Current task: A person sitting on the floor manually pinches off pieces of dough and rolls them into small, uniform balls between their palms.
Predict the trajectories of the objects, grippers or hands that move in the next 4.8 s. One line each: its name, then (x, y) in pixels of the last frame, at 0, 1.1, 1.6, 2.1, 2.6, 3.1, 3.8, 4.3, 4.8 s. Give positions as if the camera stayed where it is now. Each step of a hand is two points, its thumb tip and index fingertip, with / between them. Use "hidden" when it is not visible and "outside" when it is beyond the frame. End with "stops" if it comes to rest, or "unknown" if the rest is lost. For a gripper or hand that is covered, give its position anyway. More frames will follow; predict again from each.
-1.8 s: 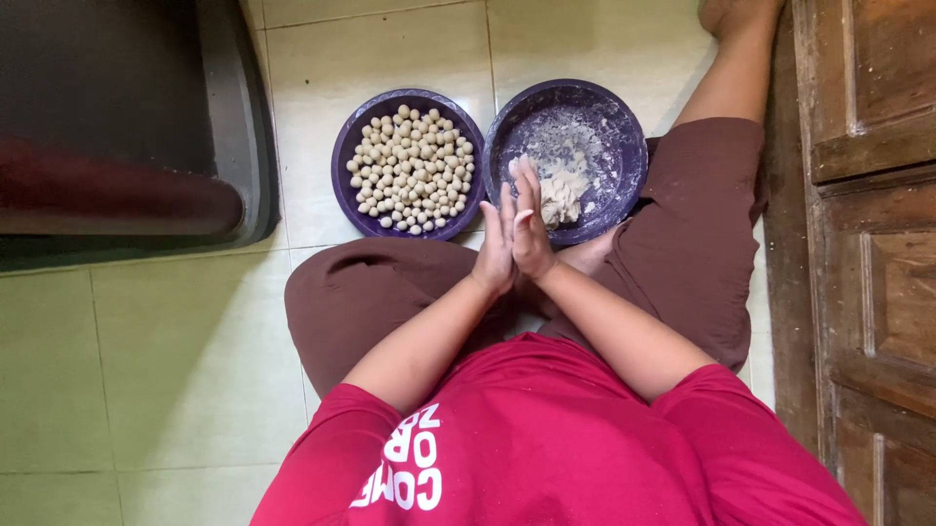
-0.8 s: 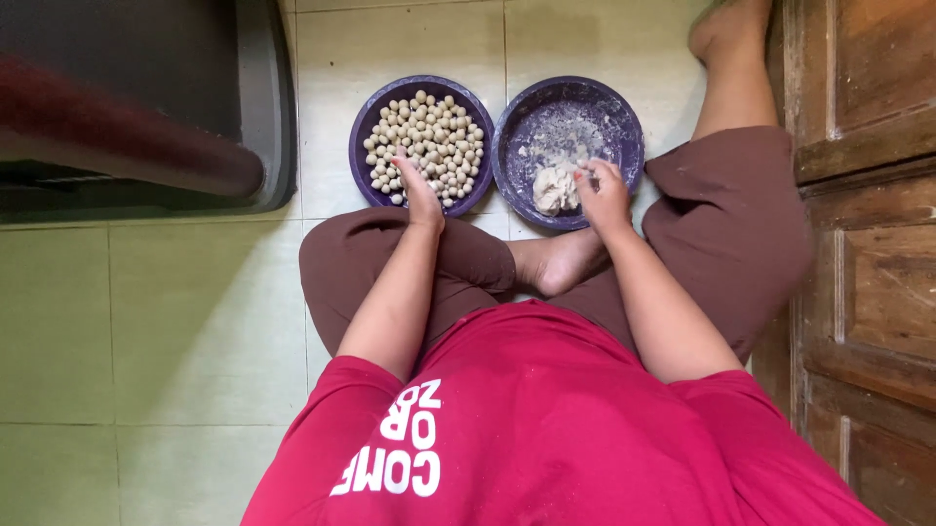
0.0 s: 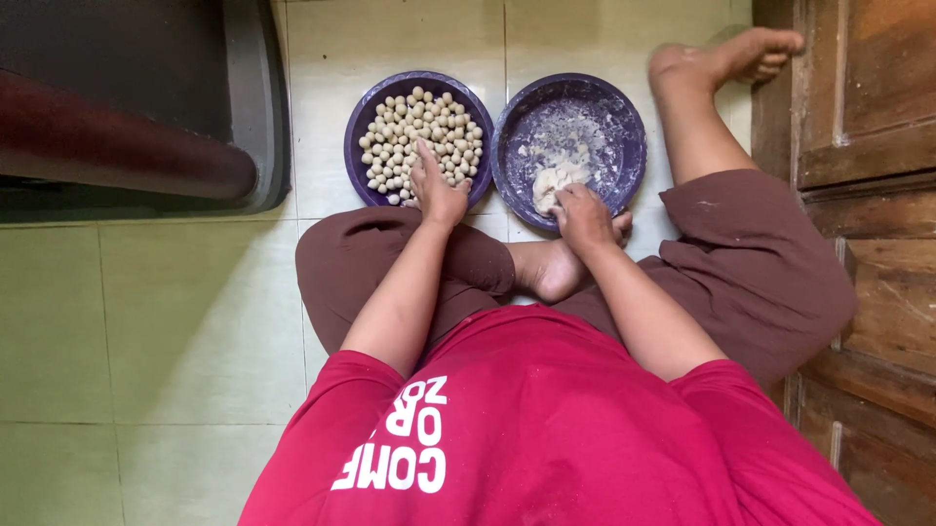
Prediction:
small piece of dough: hidden (572, 207) (514, 227) (510, 210) hidden hidden hidden hidden hidden
left hand: (467, 182)/(419, 141) (511, 224)/(515, 190) (493, 161)/(532, 159) (483, 159)/(517, 158) (494, 165)/(537, 166) (493, 183)/(514, 158) (512, 186)/(525, 149) (501, 180)/(509, 143) (498, 178)/(504, 143)
right hand: (552, 211)/(556, 194) (573, 213)/(571, 205) (522, 230)/(515, 208) (518, 201)/(509, 187) (535, 214)/(503, 144) (554, 208)/(518, 148) unknown

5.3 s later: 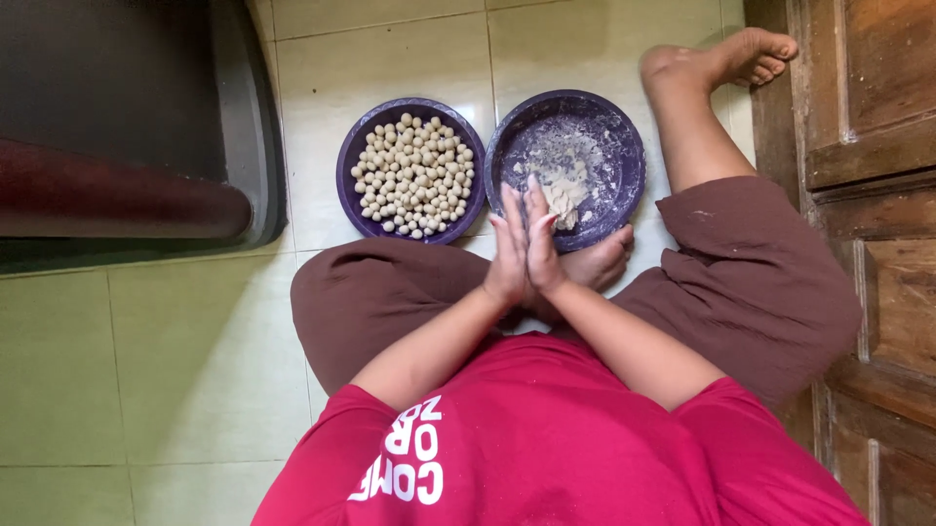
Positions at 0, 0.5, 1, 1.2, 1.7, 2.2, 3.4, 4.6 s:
large lump of pale dough: (562, 200) (562, 200) (562, 200) (562, 200) (562, 200) (562, 200) (562, 200) (538, 194)
left hand: (494, 212)/(504, 181) (493, 209)/(502, 177) (479, 203)/(489, 170) (498, 205)/(510, 173) (483, 199)/(496, 172) (473, 198)/(487, 176) (379, 166)/(384, 176) (519, 217)/(518, 204)

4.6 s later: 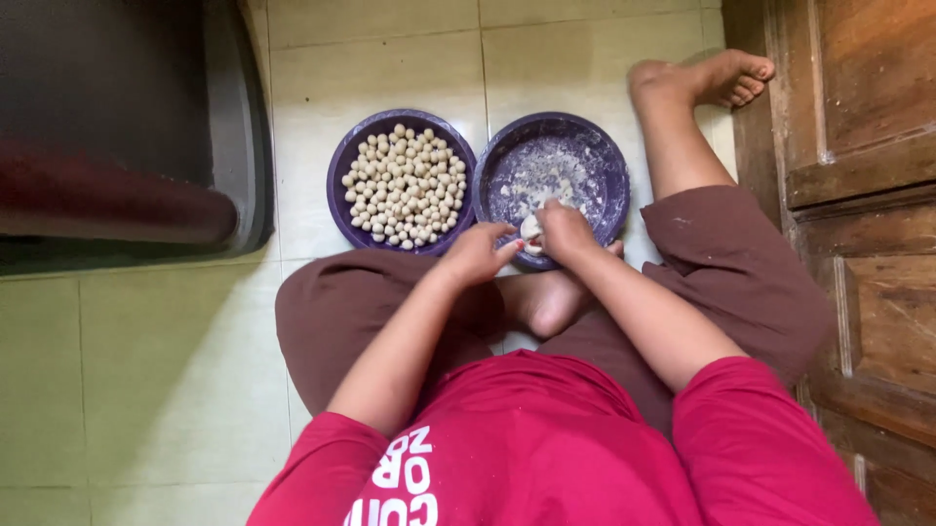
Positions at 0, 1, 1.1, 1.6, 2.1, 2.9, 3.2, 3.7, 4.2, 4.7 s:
large lump of pale dough: (537, 229) (537, 230) (539, 228) (554, 187) (547, 200) (542, 203) (550, 197) (554, 191) (578, 185) (538, 188)
left hand: (515, 247)/(514, 234) (536, 272)/(536, 229) (535, 280)/(534, 225) (540, 282)/(521, 223) (546, 270)/(525, 231) (528, 217)/(524, 190) (555, 226)/(541, 199) (564, 210)/(549, 213) (584, 225)/(551, 168) (535, 199)/(525, 195)
right hand: (538, 242)/(544, 227) (547, 265)/(538, 232) (549, 261)/(540, 229) (556, 223)/(564, 190) (536, 233)/(541, 194) (532, 207)/(517, 221) (572, 200)/(557, 162) (600, 181)/(550, 164) (595, 186)/(546, 205) (588, 181)/(534, 170)

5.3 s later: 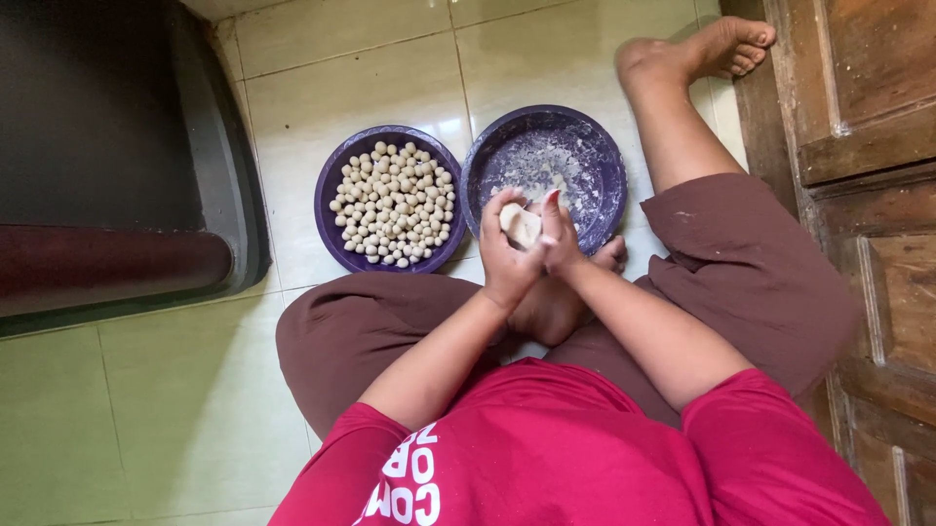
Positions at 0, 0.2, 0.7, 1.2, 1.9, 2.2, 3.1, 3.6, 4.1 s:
large lump of pale dough: (522, 225) (517, 225) (519, 240) (534, 251) (532, 228) (524, 201) stops
small piece of dough: hidden hidden hidden hidden hidden hidden (537, 191) (492, 223) hidden
left hand: (562, 242)/(512, 191) (552, 225)/(513, 193) (486, 203)/(504, 201) (556, 250)/(550, 223) (486, 203)/(487, 166) (522, 214)/(510, 188) (535, 211)/(526, 179) (457, 179)/(499, 160) (476, 198)/(504, 198)
right hand: (548, 186)/(517, 226) (543, 177)/(500, 202) (578, 205)/(509, 191) (614, 165)/(552, 141) (564, 188)/(515, 219) (534, 178)/(521, 193) (533, 200)/(535, 195) (496, 225)/(496, 219) (499, 214)/(482, 185)

